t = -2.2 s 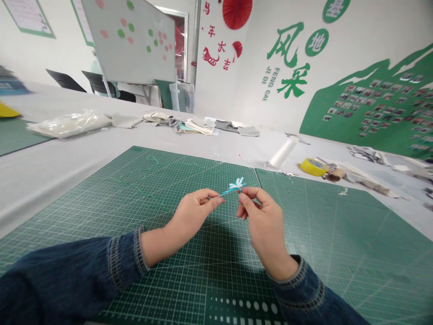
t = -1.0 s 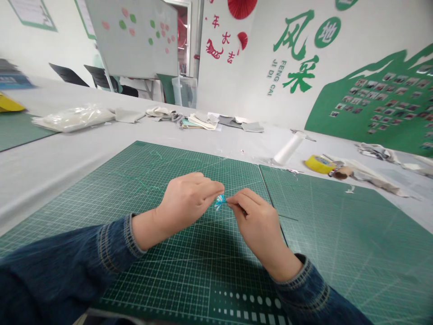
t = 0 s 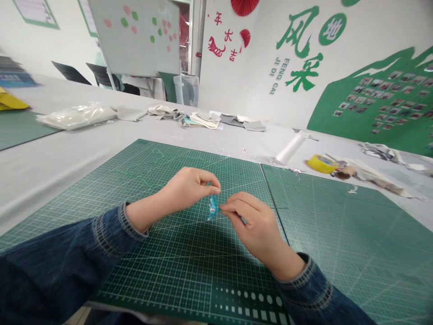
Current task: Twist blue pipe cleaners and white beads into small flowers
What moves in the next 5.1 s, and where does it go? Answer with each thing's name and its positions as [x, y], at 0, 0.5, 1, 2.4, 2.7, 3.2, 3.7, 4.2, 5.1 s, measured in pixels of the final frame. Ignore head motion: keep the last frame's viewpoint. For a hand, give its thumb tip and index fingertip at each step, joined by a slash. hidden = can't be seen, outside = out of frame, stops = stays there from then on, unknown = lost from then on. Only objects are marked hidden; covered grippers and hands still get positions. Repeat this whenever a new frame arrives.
blue pipe cleaner flower with white beads and wire stem: [214, 207] [220, 210] [241, 183] [228, 190] [224, 202] [216, 207] [233, 192] [242, 183] [232, 192]
left hand: [219, 189]/[217, 193] [216, 196]/[217, 201] [227, 193]/[225, 197] [226, 202]/[232, 199] [223, 195]/[227, 195] [220, 186]/[220, 189] [227, 201]/[227, 204] [231, 200]/[226, 205] [230, 208]/[236, 205]
right hand: [228, 208]/[221, 212] [229, 211]/[230, 214] [244, 190]/[246, 188] [237, 197]/[233, 201] [233, 202]/[229, 206] [229, 206]/[222, 210] [241, 197]/[240, 200] [245, 190]/[246, 190] [238, 197]/[237, 202]

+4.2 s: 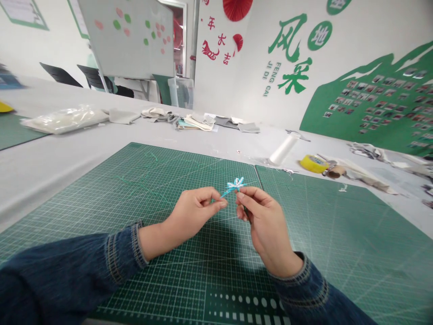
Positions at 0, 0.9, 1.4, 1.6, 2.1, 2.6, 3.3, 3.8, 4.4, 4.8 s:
blue pipe cleaner flower with white beads and wire stem: [235, 186] [225, 195] [215, 206] [211, 208] [206, 218] [233, 188] [259, 174] [251, 178] [249, 179] [242, 182]
left hand: [225, 203]/[220, 208] [223, 212]/[229, 208] [213, 195]/[216, 198] [213, 194]/[215, 199] [212, 201]/[211, 204] [221, 196]/[220, 197] [208, 184]/[211, 186] [167, 158]/[165, 159] [155, 154]/[145, 162] [202, 166]/[203, 182]
right hand: [238, 193]/[239, 193] [232, 200]/[231, 205] [227, 206]/[222, 211] [223, 208]/[218, 214] [219, 216]/[215, 219] [235, 197]/[240, 199] [258, 183]/[259, 180] [250, 186]/[252, 183] [249, 186]/[251, 184] [243, 189]/[243, 187]

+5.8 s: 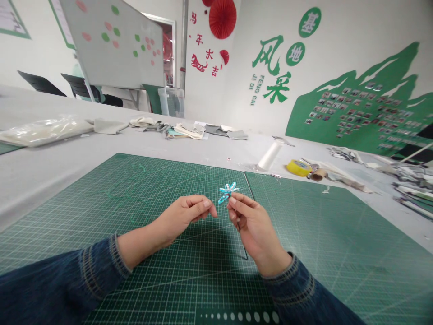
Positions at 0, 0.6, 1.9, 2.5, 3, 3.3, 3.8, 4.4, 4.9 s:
blue pipe cleaner flower with white beads and wire stem: [228, 192] [227, 193] [221, 197] [218, 199] [215, 196] [212, 194] [212, 195] [218, 195] [224, 191]
left hand: [213, 202]/[214, 219] [193, 175]/[189, 219] [210, 190]/[219, 199] [221, 208]/[216, 199] [218, 201]/[213, 201] [215, 201]/[206, 205] [216, 203]/[206, 206] [219, 204]/[215, 200] [214, 206]/[213, 211]
right hand: [229, 199]/[229, 197] [227, 201]/[228, 199] [222, 205]/[222, 205] [220, 206]/[220, 206] [219, 205]/[220, 211] [220, 205]/[211, 216] [216, 209]/[212, 219] [222, 204]/[221, 206] [227, 200]/[226, 199]

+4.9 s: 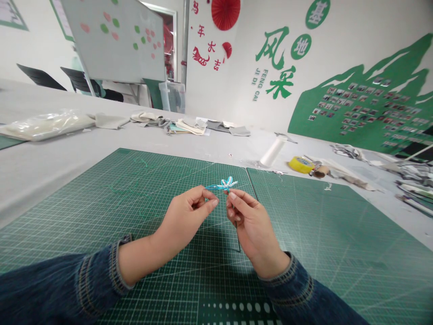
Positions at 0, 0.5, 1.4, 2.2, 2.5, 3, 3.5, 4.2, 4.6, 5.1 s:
blue pipe cleaner flower with white beads and wire stem: [226, 186] [223, 189] [202, 216] [227, 187] [225, 188] [215, 196] [202, 214] [228, 191] [227, 191] [209, 207]
left hand: [216, 201]/[215, 206] [217, 213]/[224, 206] [206, 200]/[206, 204] [210, 205]/[213, 206] [208, 211]/[216, 208] [208, 211]/[218, 208] [204, 198]/[204, 199] [213, 206]/[210, 206] [209, 214]/[217, 213] [202, 197]/[207, 196]
right hand: [229, 195]/[229, 194] [227, 196]/[226, 198] [214, 216]/[207, 220] [230, 195]/[230, 201] [227, 194]/[229, 200] [226, 202]/[221, 206] [216, 214]/[209, 217] [230, 198]/[232, 200] [235, 195]/[233, 197] [221, 209]/[215, 211]

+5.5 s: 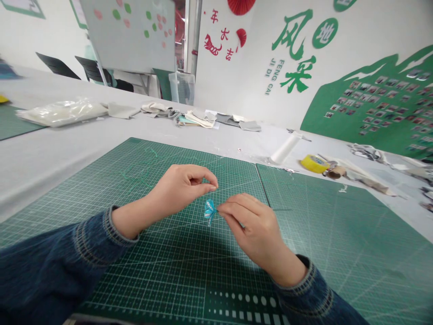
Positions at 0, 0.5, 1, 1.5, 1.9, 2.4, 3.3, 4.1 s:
blue pipe cleaner flower with white beads and wire stem: [210, 210] [216, 209] [239, 185] [233, 188] [223, 190] [213, 206] [239, 182] [227, 192]
left hand: [213, 186]/[214, 189] [218, 197]/[217, 197] [225, 204]/[225, 205] [219, 206]/[226, 207] [216, 199]/[224, 198] [217, 190]/[219, 192] [226, 196]/[223, 200] [226, 211]/[235, 207]
right hand: [225, 212]/[216, 214] [231, 207]/[226, 210] [244, 191]/[244, 192] [241, 194]/[238, 197] [234, 202]/[228, 203] [226, 210]/[220, 211] [242, 192]/[241, 195] [237, 197]/[233, 201]

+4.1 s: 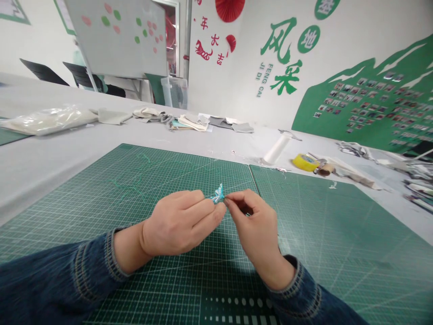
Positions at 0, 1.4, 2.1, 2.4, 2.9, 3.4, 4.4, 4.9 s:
blue pipe cleaner flower with white beads and wire stem: [219, 195] [197, 221] [231, 185] [230, 186] [221, 192] [215, 204] [202, 219] [232, 186]
left hand: [218, 215]/[226, 210] [203, 202]/[204, 205] [216, 200]/[213, 204] [214, 205]/[215, 205] [212, 205]/[216, 205] [209, 199]/[213, 198] [204, 206]/[207, 209] [220, 203]/[218, 207]
right hand: [229, 200]/[225, 204] [212, 218]/[205, 222] [235, 192]/[236, 195] [234, 192]/[235, 197] [227, 199]/[226, 203] [225, 205]/[219, 210] [218, 216]/[212, 219] [235, 194]/[236, 197]

